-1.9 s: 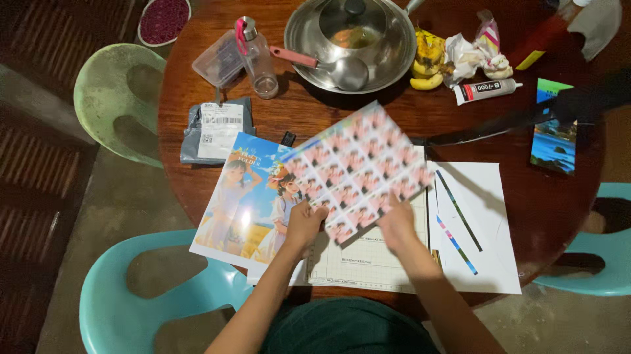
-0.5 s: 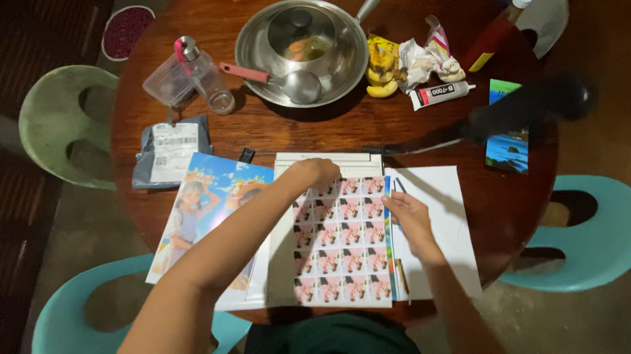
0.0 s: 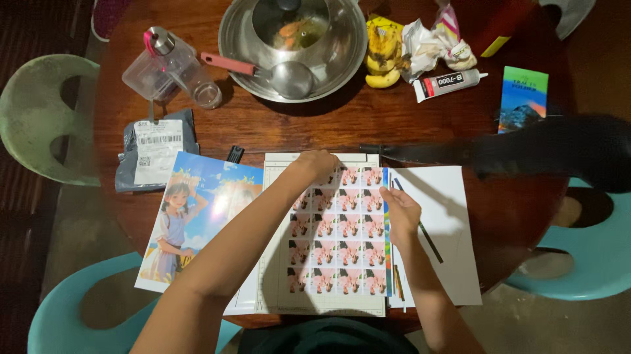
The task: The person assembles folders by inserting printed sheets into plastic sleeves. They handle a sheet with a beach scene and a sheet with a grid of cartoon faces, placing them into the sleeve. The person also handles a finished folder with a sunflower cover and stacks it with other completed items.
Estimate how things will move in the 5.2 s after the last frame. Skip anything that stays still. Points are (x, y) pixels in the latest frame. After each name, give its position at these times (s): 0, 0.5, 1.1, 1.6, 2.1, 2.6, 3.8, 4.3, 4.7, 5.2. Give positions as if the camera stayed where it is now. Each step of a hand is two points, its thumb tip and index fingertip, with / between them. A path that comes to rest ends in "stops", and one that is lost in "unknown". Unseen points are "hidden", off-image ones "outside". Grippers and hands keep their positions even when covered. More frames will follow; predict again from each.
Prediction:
left hand: (323, 174)/(335, 168) (299, 171)/(299, 162) (294, 197)/(294, 178) (294, 198)/(297, 178) (298, 202)/(303, 181) (303, 202)/(302, 179) (297, 202)/(298, 177) (296, 216)/(298, 178) (293, 212)/(295, 175) (288, 206)/(291, 169)
right hand: (383, 192)/(384, 190) (382, 188)/(385, 187) (385, 189)/(389, 187) (384, 189)/(386, 185) (391, 191)/(394, 188) (391, 191)/(390, 188) (392, 190)/(392, 189) (392, 191)/(391, 189) (396, 244)/(403, 224) (382, 275)/(391, 242)

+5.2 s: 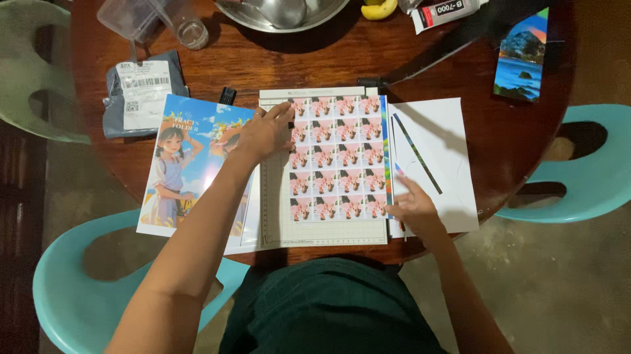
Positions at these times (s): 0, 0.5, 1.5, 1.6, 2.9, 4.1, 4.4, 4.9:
pink photo grid sheet: (337, 158) (338, 164) (337, 164) (336, 165) (328, 160) (325, 158) (320, 163) (311, 177)
beach scene sheet: (385, 157) (383, 165) (387, 174) (386, 149) (375, 162) (373, 160) (370, 162) (367, 170)
paper cutter blade arm with black handle: (473, 29) (473, 29) (473, 29) (473, 29) (473, 29) (379, 212) (472, 70) (504, 33)
left hand: (290, 148)/(291, 109) (290, 149)/(303, 125) (289, 149)/(304, 122) (290, 149)/(303, 123) (345, 145)/(362, 106) (338, 140)/(367, 106) (340, 145)/(358, 108) (283, 182)/(250, 161)
right hand: (386, 207)/(394, 178) (384, 156)/(387, 136) (378, 158)/(384, 141) (374, 162)/(386, 139) (481, 53)/(481, 36) (392, 264)/(375, 274) (583, 143)/(480, 133) (374, 168)/(381, 161)

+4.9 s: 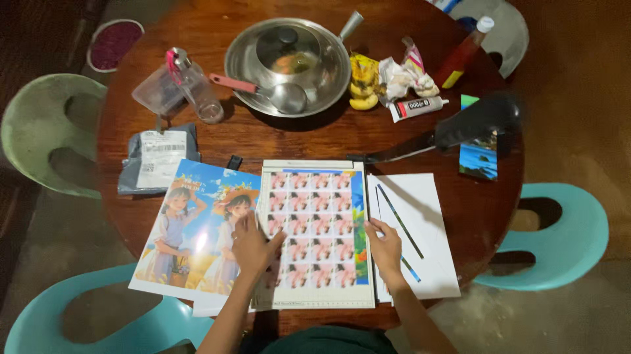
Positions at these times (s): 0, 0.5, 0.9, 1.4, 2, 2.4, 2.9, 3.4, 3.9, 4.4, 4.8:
pink photo grid sheet: (311, 230) (181, 186) (175, 195) stops
beach scene sheet: (359, 228) (348, 228) (346, 233) (357, 232) (375, 245) (383, 252) (385, 259) (385, 259) (401, 253) (402, 252) (401, 248)
left hand: (282, 235)/(253, 214) (148, 211)/(141, 211) (286, 222)/(261, 196) (360, 254)/(351, 191) (376, 209)/(358, 182) (384, 218)/(359, 190) (387, 229)/(363, 201) (387, 231)/(359, 202) (368, 224)/(355, 200) (369, 224)/(361, 217) (373, 234)/(364, 224)
right hand: (366, 226)/(372, 221) (379, 226)/(382, 220) (386, 239)/(375, 240) (380, 243)/(410, 178) (408, 210)/(410, 181) (421, 202)/(414, 187) (430, 204)/(428, 190) (429, 204)/(421, 193) (449, 199)/(442, 189) (451, 195)/(446, 187) (446, 190)/(441, 183)

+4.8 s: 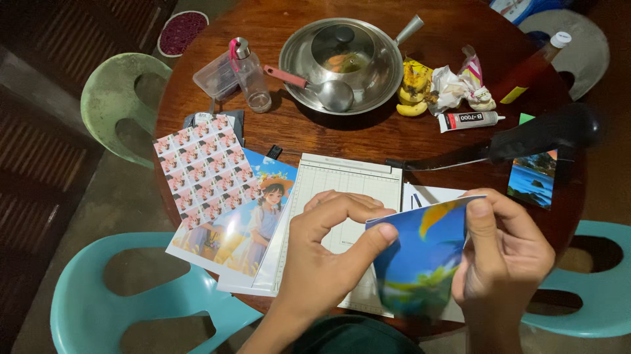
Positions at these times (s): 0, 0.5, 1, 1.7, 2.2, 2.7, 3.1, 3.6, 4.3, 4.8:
beach scene sheet: (418, 254) (409, 243) (382, 241) (311, 194) (372, 205) (383, 246) stops
left hand: (390, 234)/(383, 223) (365, 229)/(362, 229) (337, 237)/(332, 236) (276, 192)/(275, 192) (286, 227)/(262, 179) (361, 232)/(364, 220) (358, 226)/(367, 218) (358, 220)/(367, 216) (355, 221)/(365, 219) (353, 223)/(366, 218)
right hand: (476, 203)/(471, 195) (464, 199)/(458, 193) (438, 204)/(425, 196) (323, 251)/(347, 206) (368, 217)/(427, 176) (360, 251)/(399, 226) (382, 247)/(408, 233) stops

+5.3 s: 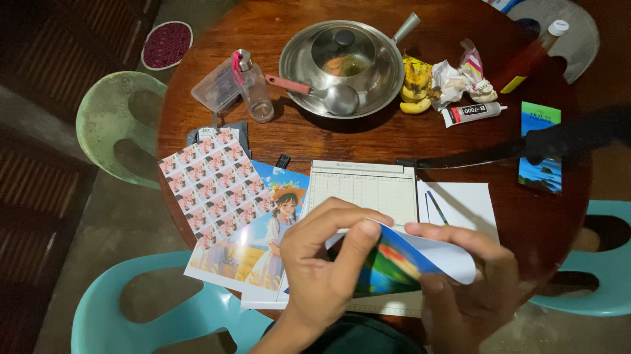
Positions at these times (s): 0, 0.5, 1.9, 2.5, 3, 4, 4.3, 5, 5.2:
beach scene sheet: (399, 258) (375, 247) (369, 232) (367, 234) (407, 239) (405, 228) stops
left hand: (375, 222)/(385, 222) (357, 209)/(365, 206) (341, 196)/(348, 193) (343, 200)/(350, 197) (419, 287)/(423, 273) (378, 234)/(381, 211) (392, 215)/(400, 186) stops
right hand: (424, 263)/(446, 241) (417, 248)/(426, 239) (421, 226)/(418, 227) (424, 234)/(427, 236) (412, 261)/(399, 239) (401, 238)/(448, 216) (407, 236)/(449, 213) stops

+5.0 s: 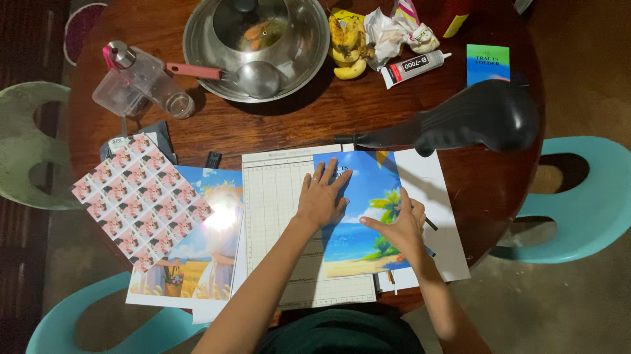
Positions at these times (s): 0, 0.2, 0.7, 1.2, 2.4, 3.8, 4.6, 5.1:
beach scene sheet: (362, 213) (363, 213) (358, 213) (358, 213) (356, 213) (354, 215) (349, 216) (349, 212)
paper cutter blade arm with black handle: (444, 126) (444, 126) (444, 126) (444, 126) (444, 126) (444, 126) (376, 272) (367, 251)
right hand: (362, 224)/(403, 191) (363, 224)/(404, 191) (366, 264)/(393, 200) (363, 266)/(378, 210) (362, 265)/(376, 213) (438, 169)/(440, 127) (391, 343)/(396, 325) (370, 314)/(375, 317)

